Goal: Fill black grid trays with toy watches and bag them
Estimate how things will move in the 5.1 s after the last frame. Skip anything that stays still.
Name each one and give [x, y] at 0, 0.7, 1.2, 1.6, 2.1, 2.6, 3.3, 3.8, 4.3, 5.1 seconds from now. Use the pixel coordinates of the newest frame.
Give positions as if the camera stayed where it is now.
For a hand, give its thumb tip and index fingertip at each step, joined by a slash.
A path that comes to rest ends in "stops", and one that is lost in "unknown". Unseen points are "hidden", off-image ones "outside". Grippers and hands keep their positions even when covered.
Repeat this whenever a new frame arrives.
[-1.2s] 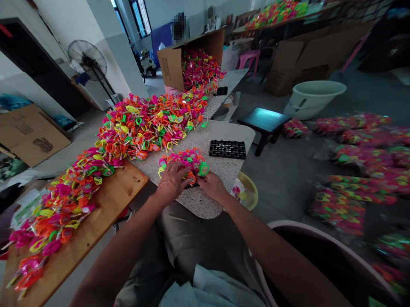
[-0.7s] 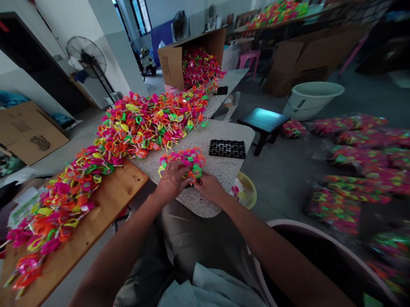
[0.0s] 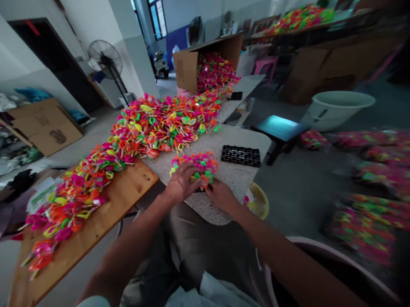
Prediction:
green toy watch: hidden hidden [166, 163] [167, 160] [190, 181] [221, 196] [215, 179] [211, 180] stops
left hand: [196, 177]/[198, 169] [159, 163]/[156, 153] [166, 167]/[162, 168] [166, 164]/[164, 172] [192, 192]/[186, 193] [212, 204]/[209, 204] [204, 185]/[205, 174] [204, 186]/[204, 175] [160, 161]/[157, 157] [195, 185]/[192, 184]
right hand: [206, 187]/[204, 187] [209, 188]/[208, 187] [209, 188]/[207, 187] [212, 187]/[209, 185] [202, 207]/[198, 199] [214, 204]/[212, 203] [209, 189]/[209, 193] [207, 189]/[207, 191] [211, 193]/[211, 193] [207, 199]/[206, 193]

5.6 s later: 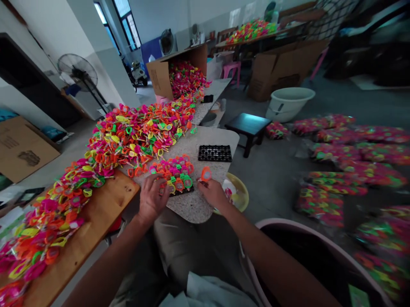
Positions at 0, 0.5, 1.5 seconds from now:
orange toy watch: [206, 175] [194, 178] [195, 183]
left hand: [167, 187]/[167, 182] [148, 194]/[147, 186] [161, 198]/[160, 197]
right hand: [199, 183]/[198, 187] [193, 186]/[191, 186] [194, 190]/[192, 190]

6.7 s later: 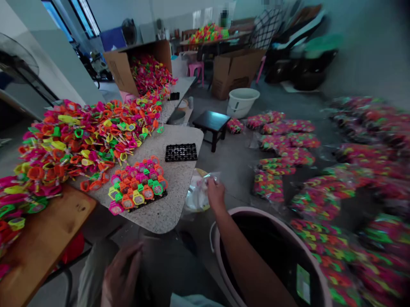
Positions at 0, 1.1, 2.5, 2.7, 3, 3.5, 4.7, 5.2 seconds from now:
black grid tray filled with toy watches: [138, 187] [138, 187] [138, 187] [138, 187] [138, 187] [138, 187] [137, 190] [142, 205]
green toy watch: [158, 189] [158, 189] [158, 189] [158, 189] [158, 189] [158, 189] [160, 188] [162, 210]
clear plastic bag: [200, 192] [172, 277] [145, 275] [95, 299] [74, 299] [75, 302] hidden [55, 261]
left hand: [138, 254]/[141, 245] [129, 258]/[144, 255] [75, 260]/[74, 257] outside/[106, 298] outside/[97, 306] outside/[86, 303] unknown
right hand: [209, 179]/[205, 185] [205, 248]/[200, 249] [172, 258]/[182, 262] [125, 293]/[132, 285] unknown

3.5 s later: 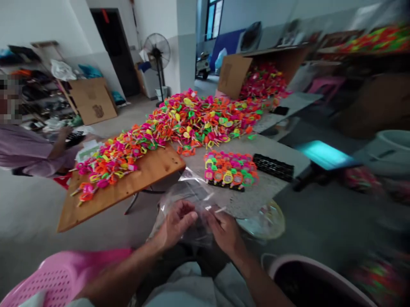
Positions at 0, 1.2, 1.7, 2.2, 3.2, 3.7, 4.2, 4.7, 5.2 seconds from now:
black grid tray filled with toy watches: [231, 171] [229, 171] [231, 183] [233, 198] [166, 245] [158, 259] [165, 256] [167, 249] [169, 244]
green toy watch: [238, 179] [248, 181] [243, 199] [237, 218] [139, 269] [128, 280] [135, 270] [139, 271] [143, 263]
clear plastic bag: [191, 205] hidden [175, 178] [175, 187] [170, 189] [166, 199] [177, 201] [180, 197] [182, 194]
right hand: [205, 211]/[208, 225] [245, 191]/[247, 188] unknown

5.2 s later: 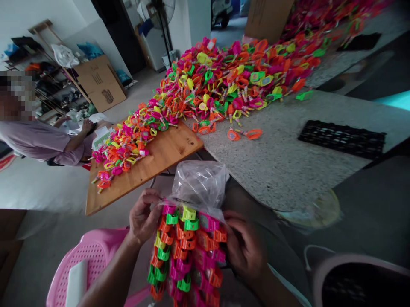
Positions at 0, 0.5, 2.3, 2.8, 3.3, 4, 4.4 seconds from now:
black grid tray filled with toy watches: [186, 254] [187, 256] [199, 248] [195, 251] [197, 252] [199, 255] [200, 264]
green toy watch: [156, 275] [156, 274] [170, 264] [163, 269] [165, 261] [168, 259] [164, 263]
clear plastic bag: [199, 186] [203, 192] [207, 195] [204, 197] [211, 201] [213, 201] [220, 212]
left hand: [160, 205]/[160, 205] [159, 213]/[162, 214] [176, 209]/[180, 197] [176, 220]/[178, 203] [176, 219]/[178, 214] [191, 221]/[201, 215] [187, 227]/[196, 224]
right hand: [228, 228]/[223, 224] [231, 238]/[227, 233] unknown

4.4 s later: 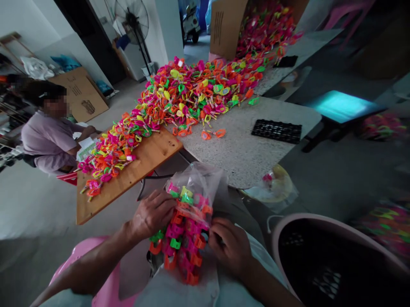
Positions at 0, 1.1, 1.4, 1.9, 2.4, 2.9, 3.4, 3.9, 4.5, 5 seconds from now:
black grid tray filled with toy watches: [183, 232] [180, 225] [184, 225] [192, 222] [191, 223] [188, 224] [191, 226] [186, 219] [186, 231] [185, 225]
green toy watch: [156, 236] [156, 232] [157, 234] [168, 235] [169, 238] [165, 238] [165, 252] [163, 230] [165, 259] [165, 240]
clear plastic bag: [195, 193] [187, 189] [191, 191] [197, 191] [194, 189] [195, 192] [199, 196] [190, 192] [186, 208] [185, 209]
left hand: [172, 208]/[178, 205] [159, 204]/[164, 199] [165, 207]/[169, 199] [172, 204]/[174, 196] [166, 197]/[167, 199] [164, 210]/[165, 208] [162, 227]/[165, 226] [162, 209]/[164, 209] [152, 254]/[154, 262] [154, 236]/[154, 241]
right hand: [213, 231]/[208, 231] [204, 217]/[204, 220] [208, 221]/[207, 222] unknown

